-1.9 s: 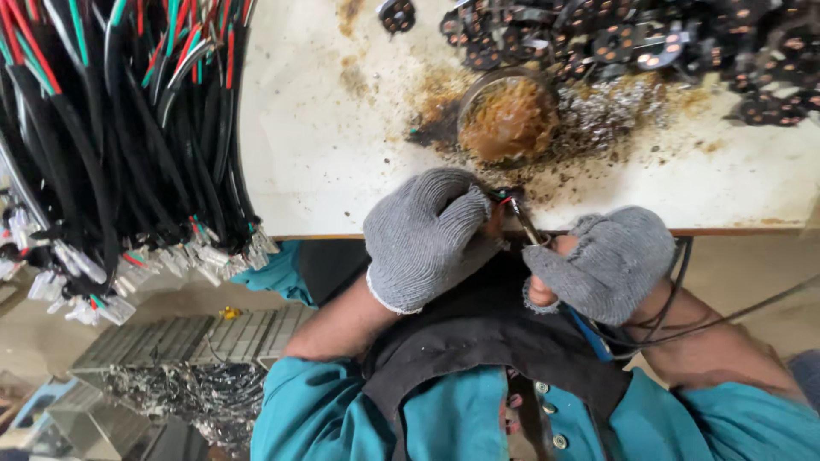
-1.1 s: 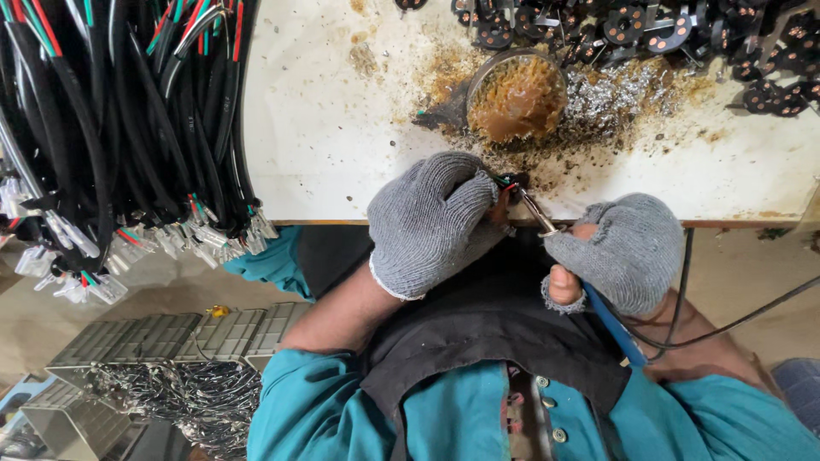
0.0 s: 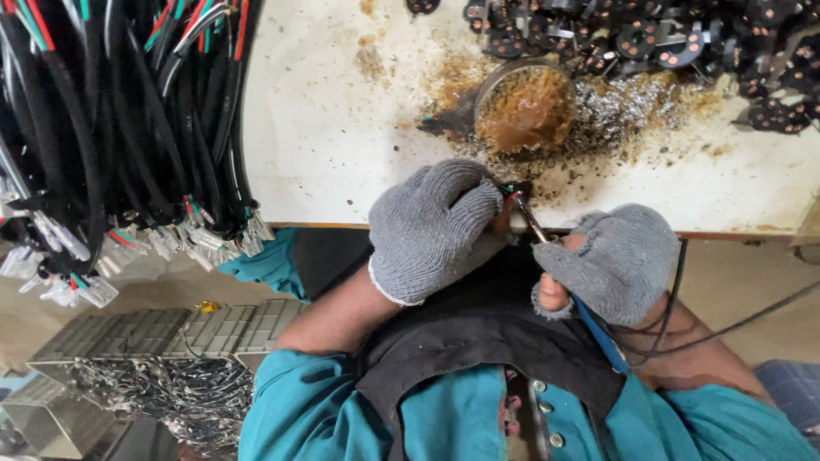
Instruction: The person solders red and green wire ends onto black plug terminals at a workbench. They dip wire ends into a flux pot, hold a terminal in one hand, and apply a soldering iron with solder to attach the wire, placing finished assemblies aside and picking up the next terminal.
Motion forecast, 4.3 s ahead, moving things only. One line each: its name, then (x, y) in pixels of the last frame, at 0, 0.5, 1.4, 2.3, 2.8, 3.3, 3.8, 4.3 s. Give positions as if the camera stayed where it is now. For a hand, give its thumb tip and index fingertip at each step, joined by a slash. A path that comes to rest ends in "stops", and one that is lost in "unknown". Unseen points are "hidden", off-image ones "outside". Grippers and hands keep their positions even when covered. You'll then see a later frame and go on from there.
blue-handled soldering iron: (564, 279) (564, 279) (618, 248) (609, 246) (622, 212) (636, 238) (625, 231) (599, 231)
left hand: (507, 212)/(492, 205) (507, 212)/(489, 214) (504, 204)/(491, 202) (504, 203)/(494, 196) (507, 222)/(497, 197) (510, 227)/(502, 196) (503, 222)/(497, 195) (496, 218)/(496, 189)
right hand: (542, 279)/(535, 257) (548, 276)/(534, 254) (565, 253)/(573, 243) (540, 220)/(541, 200) (542, 192)/(556, 183) (546, 198)/(547, 176) (540, 197)/(544, 179) (538, 210)/(534, 197)

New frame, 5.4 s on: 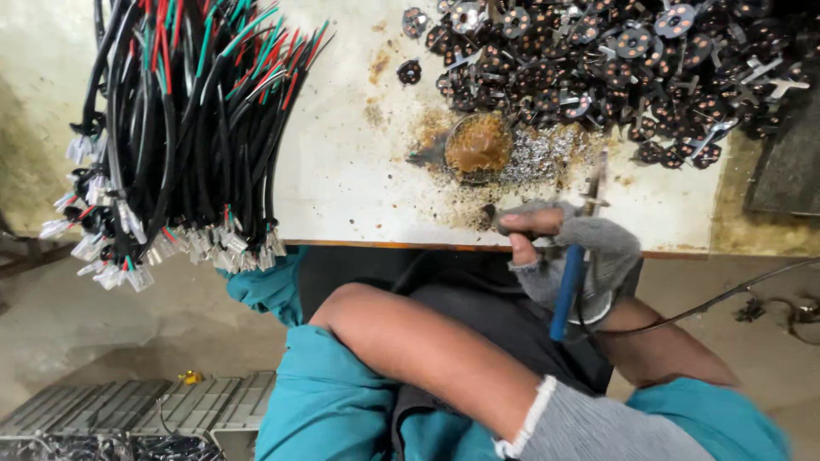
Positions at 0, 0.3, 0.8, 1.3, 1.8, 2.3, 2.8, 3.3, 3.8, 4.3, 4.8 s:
blue-handled soldering iron: (579, 243) (715, 198) (581, 267) (551, 255) (552, 244) (547, 237) (618, 276) (562, 261) (586, 304) (602, 291) (581, 258)
round black plug terminal: (650, 152) (650, 156) (589, 177) (534, 197) (484, 215) stops
black cable with red and green wires: hidden hidden hidden hidden hidden (217, 156) (442, 286) (472, 264) (481, 267) (454, 273) (451, 262)
left hand: outside (514, 348)/(544, 323) (481, 268)/(481, 241) (457, 281)/(452, 254) (459, 259)/(439, 260) (232, 164)/(214, 147) (412, 308)/(406, 295) (471, 294)/(466, 249) (483, 272)/(470, 269) (478, 282)/(488, 255) (471, 268)/(466, 260)
right hand: (516, 232)/(516, 223) (635, 167)/(707, 166) (537, 256)/(526, 251) (506, 241)/(517, 245) (490, 235)/(516, 241) (482, 235)/(514, 239) (519, 287)/(547, 274) (495, 278)/(514, 265) (506, 285)/(516, 279) (509, 307)/(517, 287) (504, 279)/(513, 260)

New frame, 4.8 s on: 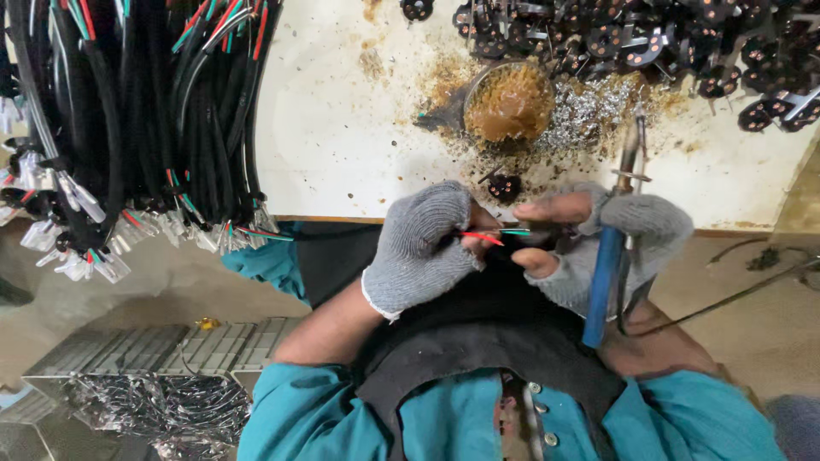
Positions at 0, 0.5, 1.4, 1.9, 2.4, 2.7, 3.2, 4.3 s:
blue-handled soldering iron: (614, 230) (613, 234) (628, 209) (594, 212) (569, 217) (614, 233) (564, 277) (553, 276)
black cable with red and green wires: (464, 234) (476, 243) (416, 191) (425, 160) (435, 209) (469, 216) (476, 218) (476, 214)
left hand: (488, 244)/(481, 234) (502, 256)/(496, 236) (462, 175)/(443, 184) (467, 149)/(445, 148) (466, 213)/(453, 208) (487, 231)/(475, 198) (481, 228)/(472, 209) (486, 230)/(476, 202)
right hand: (522, 252)/(533, 230) (521, 243)/(534, 229) (542, 203)/(564, 211) (523, 210)/(542, 203) (504, 197)/(528, 206) (535, 252)/(555, 220) (533, 274)/(538, 252) (533, 277)/(526, 254)

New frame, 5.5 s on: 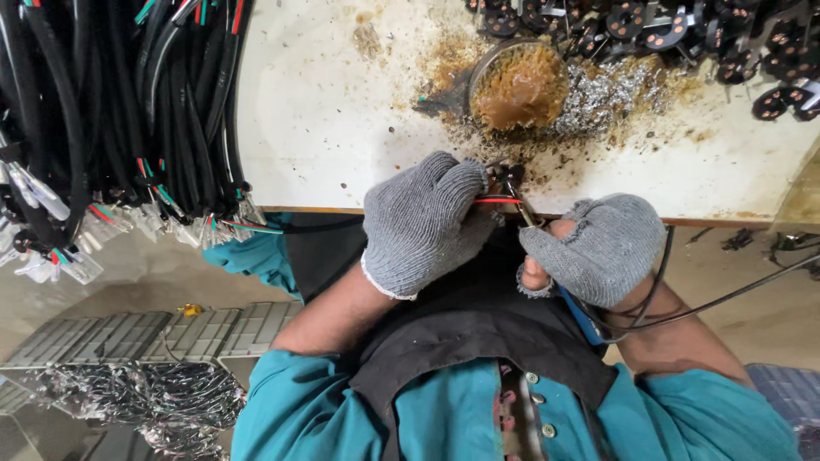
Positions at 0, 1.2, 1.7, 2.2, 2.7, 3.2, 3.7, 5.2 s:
blue-handled soldering iron: (553, 265) (584, 211) (608, 227) (601, 224) (637, 226) (599, 234) (604, 223) (622, 217)
round black plug terminal: (504, 175) (496, 177) (505, 177) (503, 184) (509, 182) (494, 163) (487, 156) (428, 117)
black cable with red and green wires: (479, 200) (476, 202) (482, 202) (470, 220) (491, 222) (490, 219) (491, 226) (399, 210)
left hand: (489, 210)/(477, 188) (489, 213)/(481, 186) (490, 213)/(480, 185) (475, 241)/(476, 213) (491, 225)/(478, 229) (489, 227)/(480, 226) (492, 240)/(479, 232) (452, 182)/(427, 191)
right hand: (526, 249)/(548, 266) (519, 203)/(519, 181) (508, 209)/(524, 198) (521, 202)/(528, 208) (523, 226)/(530, 211) (515, 236)/(518, 217) (513, 235)/(525, 226) (533, 198)/(550, 181)

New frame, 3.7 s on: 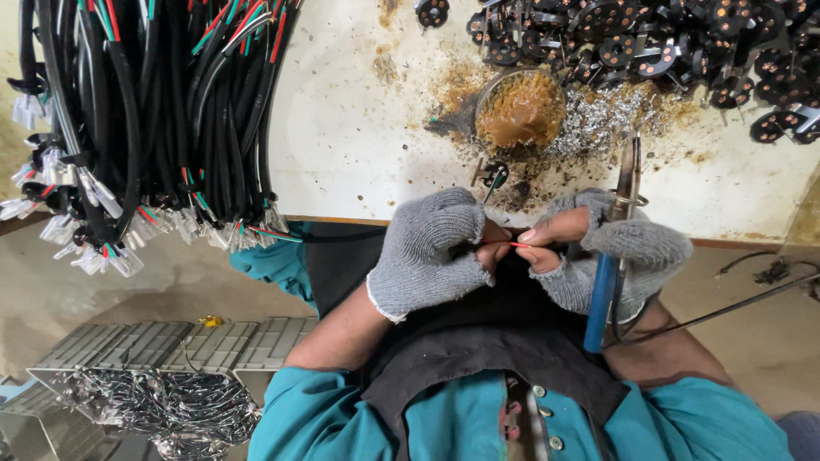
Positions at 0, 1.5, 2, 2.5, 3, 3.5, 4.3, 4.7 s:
blue-handled soldering iron: (612, 243) (629, 237) (628, 240) (589, 236) (578, 236) (570, 233) (566, 234) (568, 288)
round black plug terminal: (495, 174) (437, 136) (544, 216) (508, 204) (506, 210) (501, 205) stops
black cable with red and green wires: (500, 242) (410, 222) (489, 246) (476, 202) (486, 207) (491, 208) (491, 205) (494, 202)
left hand: (499, 255)/(488, 247) (460, 197)/(437, 205) (494, 290)/(485, 269) (476, 230)/(466, 209) (483, 237)/(472, 217) (483, 236)/(477, 216) (488, 221)/(481, 211) (492, 223)/(481, 213)
right hand: (522, 252)/(534, 244) (541, 216)/(558, 200) (546, 222)/(548, 207) (518, 221)/(532, 203) (540, 216)/(520, 198) (532, 222)/(508, 203) (526, 234)/(522, 211) (531, 290)/(542, 266)

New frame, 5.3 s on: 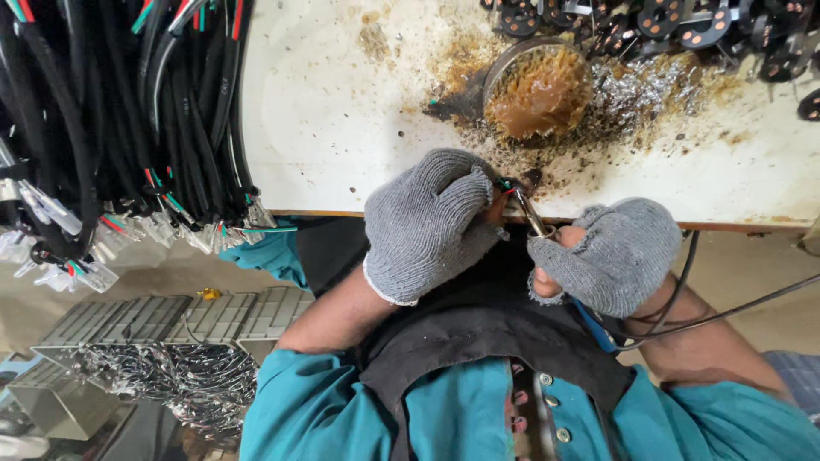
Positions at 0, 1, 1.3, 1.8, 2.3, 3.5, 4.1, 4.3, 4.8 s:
blue-handled soldering iron: (561, 269) (572, 272) (563, 271) (565, 270) (637, 240) (598, 220) (628, 261) (594, 272) (585, 273)
left hand: (501, 212)/(489, 197) (502, 211)/(489, 197) (503, 206)/(489, 190) (504, 203)/(489, 195) stops
right hand: (543, 276)/(541, 261) (542, 272)/(539, 247) (543, 277)/(532, 249) (549, 269)/(537, 248) (566, 243)/(597, 234) (540, 204)/(542, 184) (566, 234)/(572, 208) (558, 260)/(562, 242) (548, 263)/(559, 248)

